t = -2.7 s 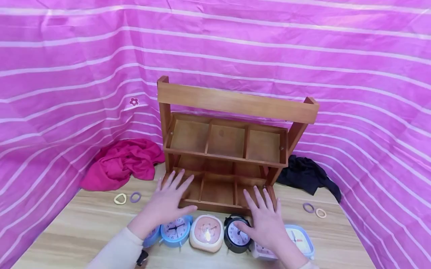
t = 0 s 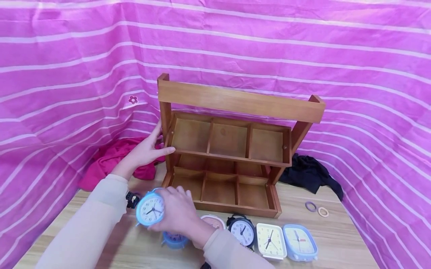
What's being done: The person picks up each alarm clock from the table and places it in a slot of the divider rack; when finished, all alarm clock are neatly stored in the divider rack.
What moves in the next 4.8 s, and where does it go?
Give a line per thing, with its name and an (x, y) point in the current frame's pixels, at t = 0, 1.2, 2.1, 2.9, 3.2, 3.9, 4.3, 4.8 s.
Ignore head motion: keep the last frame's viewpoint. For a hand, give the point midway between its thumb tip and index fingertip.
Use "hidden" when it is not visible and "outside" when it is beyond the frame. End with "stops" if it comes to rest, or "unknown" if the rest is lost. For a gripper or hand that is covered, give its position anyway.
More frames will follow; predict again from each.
round blue alarm clock: (152, 210) (182, 186) stops
round blue alarm clock: (175, 234) (175, 234) (175, 234) (176, 228) (177, 228) (177, 224) (193, 203) (216, 186)
right hand: (147, 212) (179, 186) (178, 190) (170, 230) (173, 228) (172, 225) (190, 204) (213, 186)

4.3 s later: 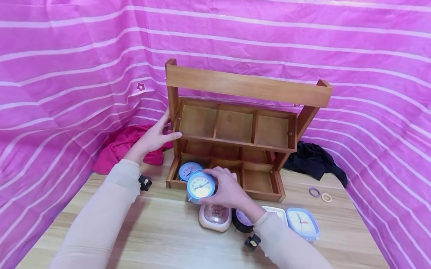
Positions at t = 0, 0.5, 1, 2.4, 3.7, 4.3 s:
round blue alarm clock: (201, 187) (223, 172) (227, 172) (226, 176) stops
right hand: (197, 188) (219, 172) (224, 172) (224, 173) (214, 216) (216, 213)

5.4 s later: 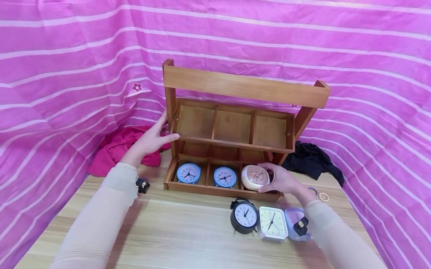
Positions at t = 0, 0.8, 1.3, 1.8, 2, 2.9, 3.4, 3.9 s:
round black alarm clock: (244, 216) (244, 216) (244, 216) (244, 216) (244, 216) (240, 214) (223, 158) (200, 119)
right hand: (256, 179) (257, 182) (257, 180) (249, 196) (242, 213) (238, 216) (219, 160) (195, 119)

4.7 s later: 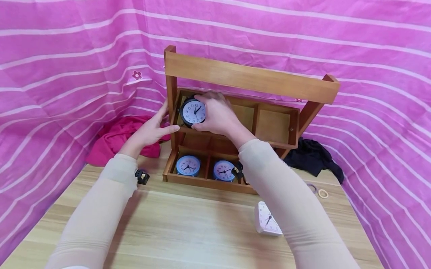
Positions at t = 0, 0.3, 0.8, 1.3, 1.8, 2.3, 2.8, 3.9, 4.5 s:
square white alarm clock: (269, 218) (269, 218) (269, 218) (269, 218) (269, 218) (273, 217) (272, 217) (252, 131) (239, 118)
right hand: (190, 111) (192, 113) (192, 111) (224, 122) (262, 177) (270, 219) (270, 221) (250, 134) (236, 118)

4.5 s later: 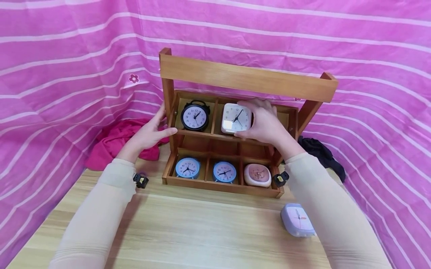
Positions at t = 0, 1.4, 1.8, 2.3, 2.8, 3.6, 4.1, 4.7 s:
square light blue alarm clock: (298, 220) (298, 220) (298, 220) (298, 220) (302, 219) (301, 189) (284, 137) (270, 126)
right hand: (234, 119) (241, 123) (267, 158) (288, 202) (294, 224) (295, 191) (279, 138) (267, 125)

